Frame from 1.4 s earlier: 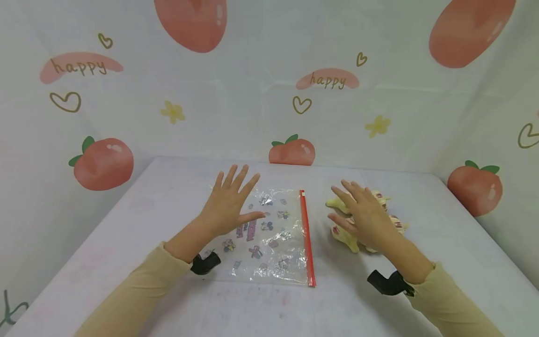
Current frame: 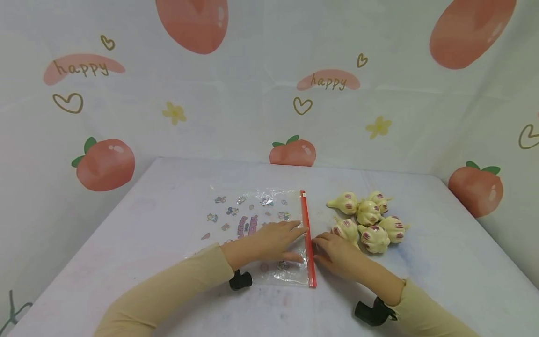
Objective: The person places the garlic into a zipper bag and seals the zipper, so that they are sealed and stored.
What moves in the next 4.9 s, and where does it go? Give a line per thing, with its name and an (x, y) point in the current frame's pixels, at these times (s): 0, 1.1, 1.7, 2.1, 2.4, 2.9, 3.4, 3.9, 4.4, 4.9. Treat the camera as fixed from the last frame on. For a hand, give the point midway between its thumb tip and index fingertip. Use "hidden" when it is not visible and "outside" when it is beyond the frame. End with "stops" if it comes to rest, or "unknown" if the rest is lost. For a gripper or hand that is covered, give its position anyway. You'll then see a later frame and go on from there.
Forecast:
left hand: (304, 247) (303, 249) (297, 249) (289, 240) (284, 234) (283, 229) (288, 226) stops
right hand: (312, 252) (302, 255) (302, 257) (303, 256) (303, 256) (303, 256) (303, 255) (305, 250) (320, 236) (342, 223)

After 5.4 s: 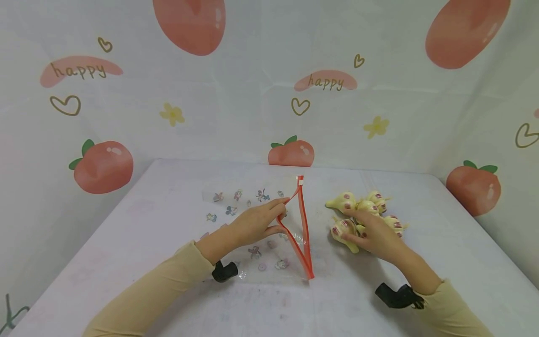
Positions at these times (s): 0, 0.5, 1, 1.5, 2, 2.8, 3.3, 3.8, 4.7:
garlic bulb with purple marks: (343, 232) (343, 232) (343, 232) (344, 231) (341, 227) (334, 222) (327, 222) (320, 225) (306, 231)
right hand: (342, 226) (341, 229) (340, 232) (340, 230) (339, 227) (330, 223) (324, 223) (318, 226) (302, 232)

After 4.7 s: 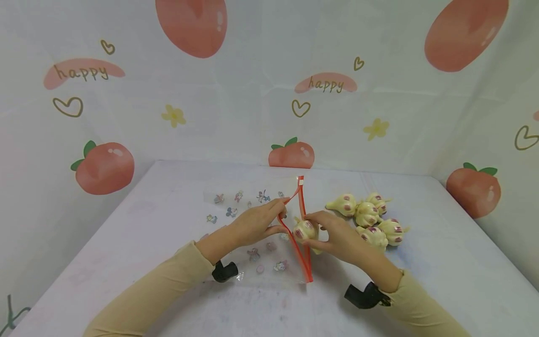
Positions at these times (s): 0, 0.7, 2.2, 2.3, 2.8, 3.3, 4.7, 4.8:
garlic bulb with purple marks: (306, 232) (300, 234) (297, 238) (297, 238) (293, 240) (289, 230) stops
left hand: (287, 219) (287, 218) (288, 211) (288, 212) (288, 211) (286, 208) (270, 206) (270, 206)
right hand: (302, 233) (297, 235) (301, 235) (300, 236) (295, 236) (303, 229) (360, 219) (362, 221)

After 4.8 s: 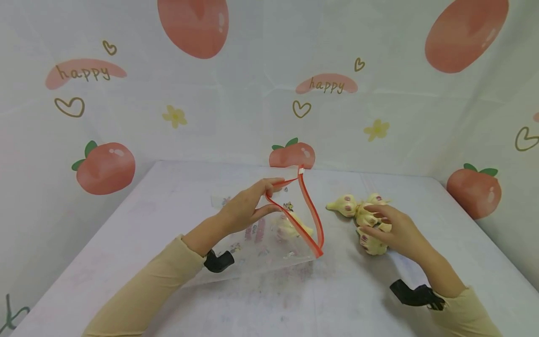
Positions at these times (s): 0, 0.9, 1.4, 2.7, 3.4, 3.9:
garlic bulb with purple marks: (372, 242) (372, 240) (371, 240) (363, 228) (354, 220) (348, 217)
right hand: (363, 221) (360, 236) (361, 237) (358, 226) (350, 221) (346, 217)

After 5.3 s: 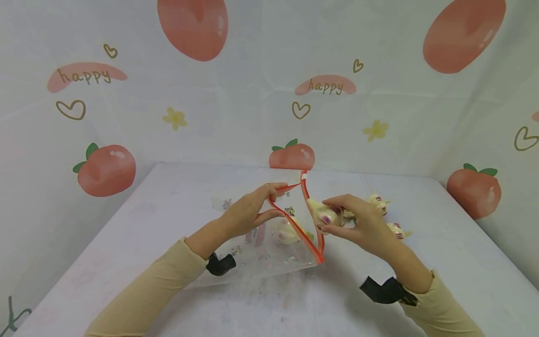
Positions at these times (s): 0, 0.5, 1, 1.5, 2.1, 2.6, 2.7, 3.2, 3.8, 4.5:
garlic bulb with purple marks: (328, 217) (323, 221) (318, 223) (315, 226) (311, 229) (308, 231) (307, 231) (302, 234) (299, 237) (293, 232)
right hand: (323, 220) (318, 225) (314, 228) (310, 228) (307, 231) (304, 232) (303, 232) (300, 233) (295, 235) (308, 231)

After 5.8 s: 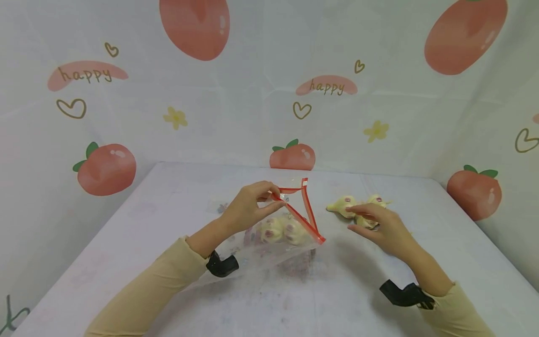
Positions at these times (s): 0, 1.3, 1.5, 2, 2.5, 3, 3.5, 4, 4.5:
right hand: (350, 221) (388, 218) (390, 220) (390, 228) (390, 235) (389, 236) (391, 235) (392, 232) (390, 227)

